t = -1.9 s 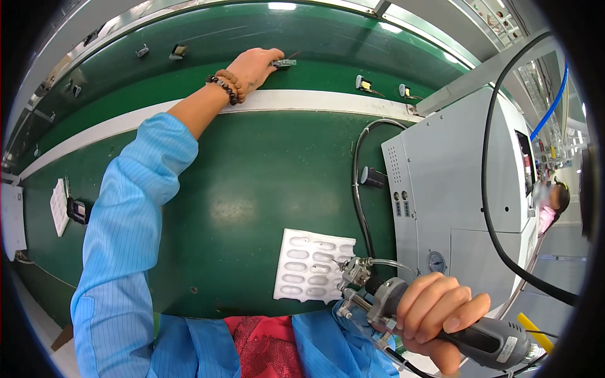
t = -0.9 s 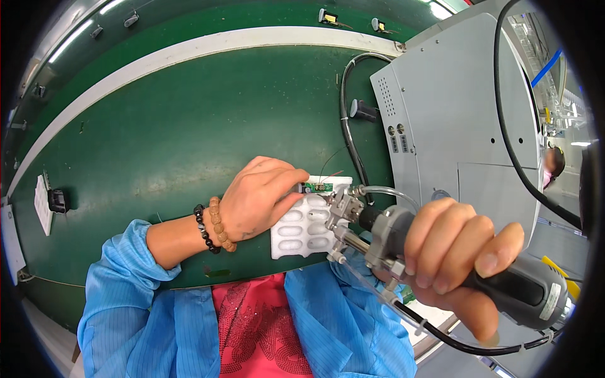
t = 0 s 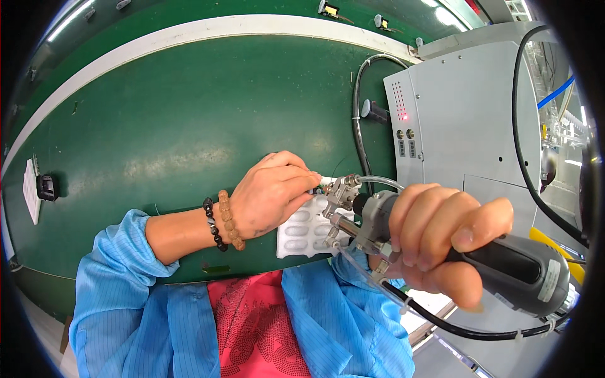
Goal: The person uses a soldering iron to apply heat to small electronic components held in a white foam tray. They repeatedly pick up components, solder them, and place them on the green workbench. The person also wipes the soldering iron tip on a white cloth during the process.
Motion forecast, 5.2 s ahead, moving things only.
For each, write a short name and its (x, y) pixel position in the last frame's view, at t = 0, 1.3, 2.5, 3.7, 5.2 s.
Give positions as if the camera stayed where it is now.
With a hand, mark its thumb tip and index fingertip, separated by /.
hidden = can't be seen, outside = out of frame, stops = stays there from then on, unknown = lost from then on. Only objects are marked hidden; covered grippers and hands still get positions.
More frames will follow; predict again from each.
grey electric screwdriver with metal feeder head: (449, 241) (469, 283) (445, 253) (440, 255) (459, 272)
small black circuit board assembly: (318, 190) (63, 45) stops
small black circuit board assembly: (328, 9) outside (327, 191) (313, 195) outside
small black circuit board assembly: (381, 22) (381, 22) (381, 22) hidden (338, 91)
left hand: (306, 199)/(317, 182) outside (307, 197)/(317, 178) (305, 202)/(314, 183) (312, 99)/(318, 77)
right hand: (464, 324)/(472, 242) (462, 343)/(477, 294) (459, 343)/(477, 263) (457, 346)/(473, 258) (468, 336)/(482, 284)

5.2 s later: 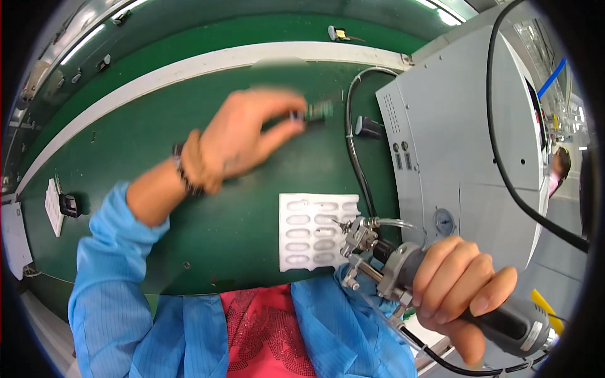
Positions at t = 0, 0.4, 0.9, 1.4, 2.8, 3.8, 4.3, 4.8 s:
grey electric screwdriver with metal feeder head: (449, 288) (449, 297) (419, 268) (402, 259) (457, 297) (422, 264) (408, 249) (460, 305)
small black circuit board assembly: (312, 112) (320, 210) (309, 208) (305, 209) (122, 30) stops
small black circuit board assembly: (337, 34) (337, 34) (337, 34) (337, 34) (300, 43) (307, 205) stops
left hand: (295, 124)/(298, 102) (303, 215)/(310, 200) (303, 218)/(310, 200) (304, 217)/(310, 199) (294, 55)/(294, 39) (308, 218)/(311, 198) (307, 217)/(312, 198) (308, 206)/(308, 189)
right hand: (461, 362)/(477, 300) (460, 376)/(480, 308) (442, 365)/(456, 277) (419, 354)/(431, 265) (447, 358)/(467, 307) (439, 363)/(455, 272) (422, 347)/(433, 252) (471, 375)/(491, 320)

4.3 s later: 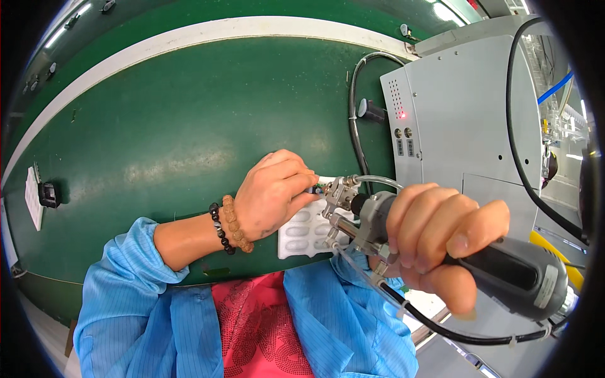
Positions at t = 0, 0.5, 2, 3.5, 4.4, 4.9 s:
grey electric screwdriver with metal feeder head: (442, 242) (469, 294) (484, 276) (467, 284) (438, 258) (461, 270)
small black circuit board assembly: (316, 189) (324, 186) (87, 32) stops
small black circuit board assembly: (406, 30) (406, 30) (349, 133) (325, 192) (319, 193) (320, 193)
left hand: (309, 201)/(316, 181) (313, 190)/(314, 172) (317, 141)/(328, 123) (306, 199)/(316, 183) (309, 204)/(314, 187) (310, 204)/(317, 186)
right hand: (455, 332)/(465, 246) (478, 357)/(495, 308) (477, 327)/(489, 271) (479, 348)/(499, 283) (462, 345)/(475, 266) (448, 335)/(470, 256)

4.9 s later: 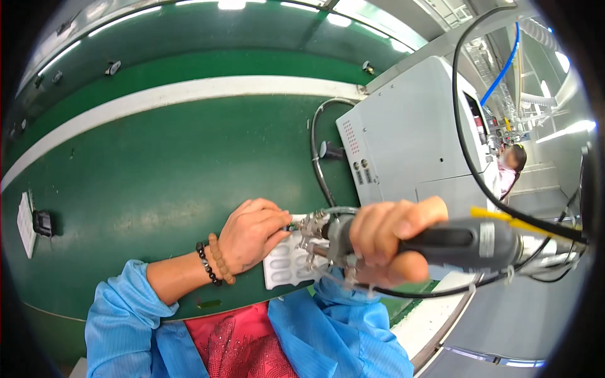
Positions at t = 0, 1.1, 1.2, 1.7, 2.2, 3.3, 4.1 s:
grey electric screwdriver with metal feeder head: (406, 239) (433, 262) (435, 262) (439, 233) (439, 242) (418, 254) (399, 236)
small black circuit board assembly: (292, 227) (195, 87) (174, 64) (130, 36) stops
small black circuit board assembly: (368, 67) (368, 67) (368, 67) (353, 62) (326, 70) (298, 223) (291, 219)
left hand: (284, 236)/(288, 220) (193, 93)/(189, 82) (186, 58)/(181, 45) (346, 69)/(354, 58) (316, 79)/(319, 72) (282, 232)/(286, 218) (279, 230)/(285, 213)
right hand: (416, 295)/(413, 228) (449, 314)/(444, 260) (449, 314)/(444, 263) (474, 300)/(465, 250) (453, 278)/(449, 251) (452, 313)/(447, 247) (448, 297)/(430, 227)

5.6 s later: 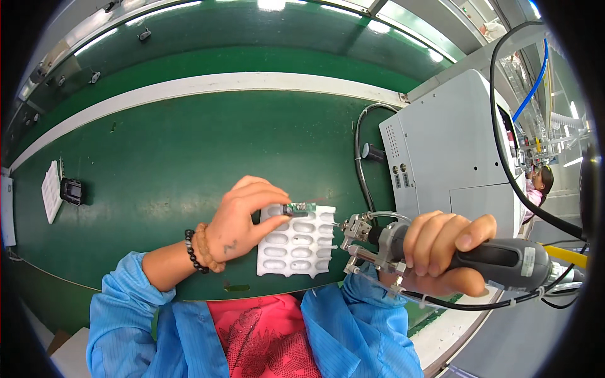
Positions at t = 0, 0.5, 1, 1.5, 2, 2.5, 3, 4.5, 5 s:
grey electric screwdriver with metal feeder head: (444, 250) (447, 251) (430, 242) (406, 242) (408, 240) (408, 237) (407, 234) (415, 251) (419, 253)
white foam tray: (296, 241) (296, 241) (300, 233) (296, 228) (299, 229) (300, 230) (298, 231) (300, 231) (304, 232)
small black circuit board assembly: (298, 209) (245, 58) stops
left hand: (283, 218)/(286, 200) (271, 135)/(267, 107) (298, 262)/(307, 237) (298, 258)/(304, 232) (301, 258)/(308, 234) (300, 259)/(302, 236) (300, 258)/(299, 237) (302, 259)/(300, 238) (305, 259)/(303, 238)
right hand: (475, 304)/(468, 244) (472, 301)/(464, 244) (463, 293)/(452, 231) (446, 296)/(437, 224) (452, 299)/(442, 226) (445, 297)/(438, 225) (414, 290)/(420, 214) (429, 304)/(431, 243) (435, 297)/(441, 242)

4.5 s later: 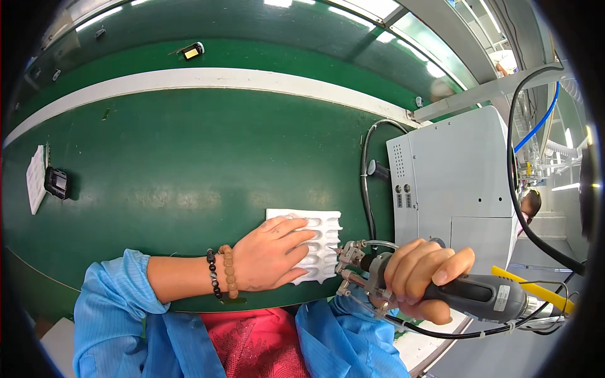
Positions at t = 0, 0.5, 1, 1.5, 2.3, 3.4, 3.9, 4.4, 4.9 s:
grey electric screwdriver with metal feeder head: (430, 282) (433, 283) (431, 280) (430, 282) (438, 280) (444, 281) (451, 284) (458, 273) (459, 277)
white foam tray: (302, 246) (306, 246) (305, 247) (306, 247) (310, 246) (310, 237) (319, 230) stops
small black circuit board assembly: (419, 101) (419, 101) (419, 101) (419, 101) (419, 101) (419, 101) (419, 101) (388, 87) (387, 138)
left hand: (303, 273)/(302, 252) (306, 273)/(305, 253) (305, 273)/(305, 253) (306, 273)/(307, 252) (305, 275)/(298, 261) (308, 262)/(301, 250) (339, 154)/(344, 139) (376, 92)/(380, 82) (361, 144)/(359, 131)
right hand: (439, 328)/(446, 276) (444, 322)/(452, 274) (445, 319)/(451, 270) (443, 321)/(451, 270) (455, 316)/(456, 273) (456, 320)/(459, 275) (464, 319)/(465, 280) (476, 329)/(482, 285) (468, 318)/(472, 280)

